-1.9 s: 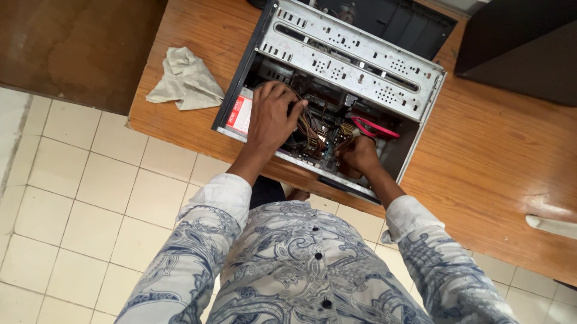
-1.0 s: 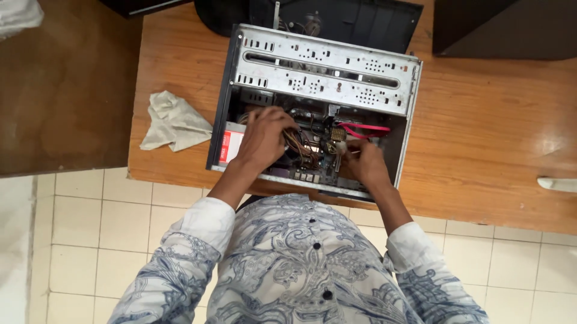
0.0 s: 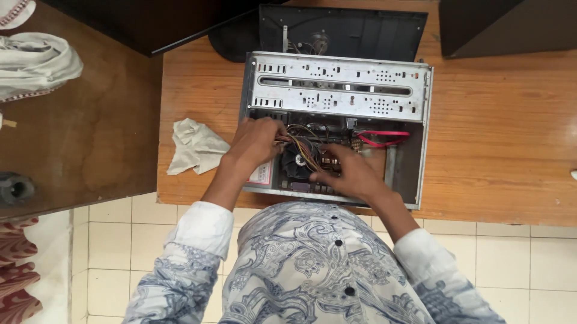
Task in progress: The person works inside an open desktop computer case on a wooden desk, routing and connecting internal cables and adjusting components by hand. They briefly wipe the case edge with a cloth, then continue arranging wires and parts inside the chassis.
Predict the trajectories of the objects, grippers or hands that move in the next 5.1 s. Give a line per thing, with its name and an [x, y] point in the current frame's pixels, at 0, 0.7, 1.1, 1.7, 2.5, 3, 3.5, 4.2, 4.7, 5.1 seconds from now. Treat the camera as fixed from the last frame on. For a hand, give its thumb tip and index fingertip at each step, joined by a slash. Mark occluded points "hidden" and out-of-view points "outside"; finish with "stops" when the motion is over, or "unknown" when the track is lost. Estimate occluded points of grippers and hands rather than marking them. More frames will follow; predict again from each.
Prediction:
off-white cleaning cloth: [197, 148] [197, 148] [197, 148] [288, 133] [350, 78] [338, 112] [473, 148] [435, 141] [421, 179] [445, 150]
open desktop computer case: [336, 131] [336, 131] [336, 131] [336, 131] [336, 131] [317, 136] [330, 138] [360, 143] [403, 162] [390, 199]
left hand: [281, 148]/[281, 137] [286, 124]/[286, 121] [203, 97]/[175, 83] [272, 145]/[272, 118] [217, 128]/[208, 113] [236, 125]/[224, 126] [240, 136]/[222, 130] [383, 212]/[372, 199] [395, 221]/[380, 212] [397, 234]/[384, 222]
right hand: [313, 176]/[323, 150] [324, 184]/[324, 175] [331, 183]/[331, 170] [308, 142]/[311, 117] [336, 112]/[339, 89] [357, 126]/[349, 113] [481, 158]/[484, 148] [440, 137]/[434, 132] [414, 193]/[410, 176] [439, 162]/[426, 146]

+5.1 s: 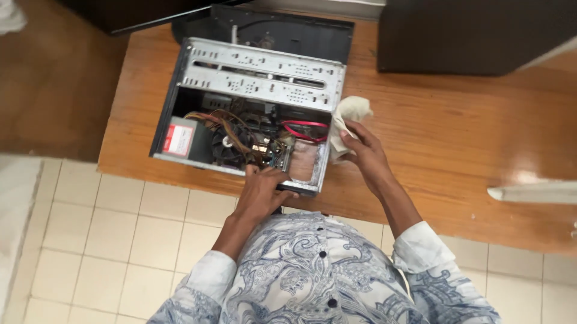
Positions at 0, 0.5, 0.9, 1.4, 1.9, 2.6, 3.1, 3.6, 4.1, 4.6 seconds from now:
off-white cleaning cloth: [347, 124] [239, 186] [256, 165] [229, 164] [266, 179] [266, 182] [300, 211] [153, 148] [164, 144] [147, 122]
open desktop computer case: [251, 115] [237, 118] stops
left hand: [297, 197]/[289, 186] [209, 236]/[213, 237] [288, 288]/[290, 290] [293, 279]/[298, 277] [292, 292]/[296, 291] [280, 284]/[284, 279] [256, 280]/[260, 275] [153, 165]/[155, 158] [160, 147]/[168, 147] [155, 152]/[163, 151]
right hand: [343, 136]/[339, 124] [260, 198]/[243, 197] [299, 195]/[270, 190] [272, 176]/[266, 169] [304, 184]/[298, 178] [295, 186]/[294, 180] [269, 199]/[266, 191] [159, 164]/[138, 145] [193, 154]/[168, 147] [152, 150]/[149, 142]

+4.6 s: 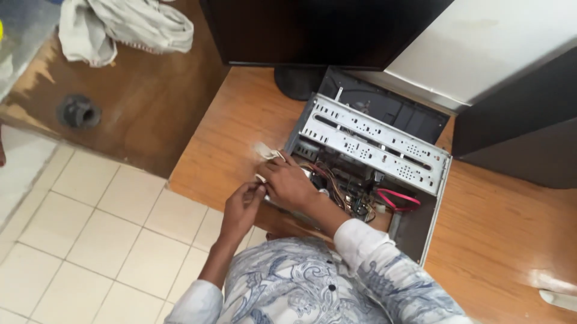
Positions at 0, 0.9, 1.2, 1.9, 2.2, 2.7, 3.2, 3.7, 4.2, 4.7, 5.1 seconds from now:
off-white cleaning cloth: [268, 158] [293, 115] [263, 157] [279, 136] [354, 98] [394, 130] [297, 162] [243, 158] stops
multicolored power cable bundle: [331, 183] [331, 183] [331, 183] [331, 183] [331, 183] [331, 183] [331, 183] [331, 183] [336, 193] [322, 213] [323, 205]
thin wire bundle with white connector: hidden hidden hidden hidden hidden hidden [388, 198] [388, 198] [388, 198] [388, 193] [376, 192]
left hand: [263, 188]/[262, 186] [261, 188]/[263, 187] [260, 186]/[261, 184] [259, 185]/[259, 184] [259, 182]/[259, 183] [263, 179]/[262, 181] [279, 179]/[292, 157] [254, 178]/[240, 161] [330, 186]/[344, 165] [339, 194]/[337, 187] [329, 182]/[321, 179]
right hand: [265, 186]/[262, 177] [273, 146]/[283, 142] [257, 175]/[269, 175] [286, 156]/[277, 150] [355, 151]/[348, 127] [373, 155]/[379, 143] [304, 174]/[296, 170] [400, 154]/[393, 152] [346, 223]/[341, 225] [360, 223]/[352, 214] [353, 213]/[349, 208]

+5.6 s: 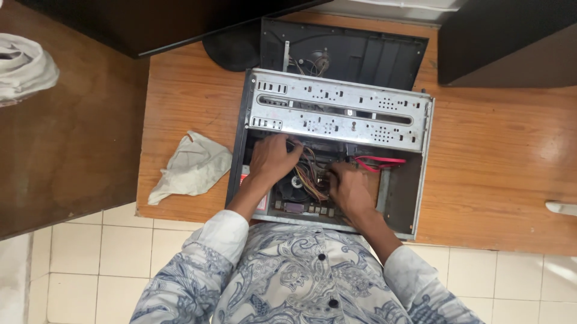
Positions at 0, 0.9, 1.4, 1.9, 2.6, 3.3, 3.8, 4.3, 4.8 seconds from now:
multicolored power cable bundle: [307, 176] [308, 185] [311, 188] [302, 179] [302, 184] [298, 173] [302, 177] stops
thin wire bundle with white connector: [337, 171] [343, 161] [354, 176] [362, 202] [358, 205] [353, 202] [358, 200] [357, 200] [355, 178]
left hand: [300, 148]/[295, 147] [311, 172]/[310, 168] [306, 168]/[302, 167] [299, 151]/[296, 147] [307, 144]/[311, 138] [287, 139]/[283, 136] [300, 139]/[299, 137] [307, 142]/[309, 141] [286, 158]/[293, 145]
right hand: [332, 176]/[330, 170] [349, 166]/[350, 157] [359, 182]/[357, 174] [364, 205]/[355, 198] [355, 204]/[351, 197] [354, 205]/[347, 197] [352, 205]/[346, 197] [352, 203]/[347, 194] [353, 179]/[352, 171]

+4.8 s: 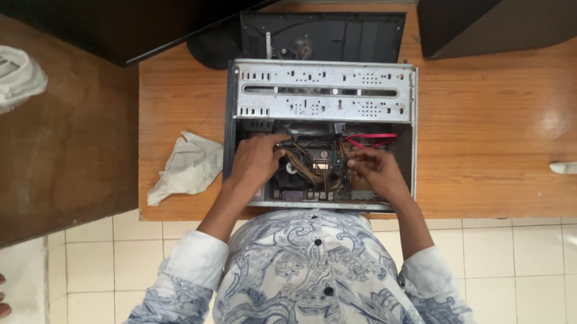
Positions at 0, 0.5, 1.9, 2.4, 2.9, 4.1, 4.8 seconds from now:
multicolored power cable bundle: [298, 164] [279, 151] [302, 164] [302, 165] [301, 164] [305, 161] [304, 158]
thin wire bundle with white connector: [346, 159] [342, 159] [363, 166] [361, 166] [353, 160] [356, 165] [357, 165]
left hand: [281, 150]/[286, 137] [333, 200]/[328, 168] [312, 172]/[301, 162] [301, 133]/[297, 135] [322, 190]/[316, 163] [315, 169]/[316, 158] [316, 166]/[318, 157]
right hand: [351, 165]/[350, 157] [348, 158]/[348, 151] [366, 159]/[363, 160] [374, 182]/[362, 167] [349, 177]/[355, 174] [358, 186]/[355, 176] [361, 180]/[360, 169]

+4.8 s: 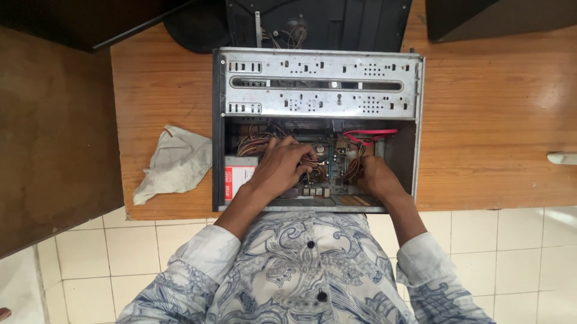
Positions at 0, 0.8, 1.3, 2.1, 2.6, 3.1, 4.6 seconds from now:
multicolored power cable bundle: [298, 160] [300, 163] [299, 166] [298, 166] [297, 166] [295, 162] [269, 152]
thin wire bundle with white connector: [353, 162] [366, 153] [366, 154] [366, 154] [366, 154] [361, 157] [363, 149]
left hand: [311, 169]/[312, 159] [320, 170]/[315, 158] [320, 169]/[313, 161] [319, 170]/[312, 163] [318, 169]/[312, 162] [325, 181]/[312, 165] [305, 197]/[299, 189]
right hand: [357, 178]/[356, 166] [363, 165]/[366, 154] [353, 162]/[359, 149] [354, 172]/[355, 170] [350, 169]/[351, 170] [356, 172]/[349, 168] [350, 163]/[351, 158]

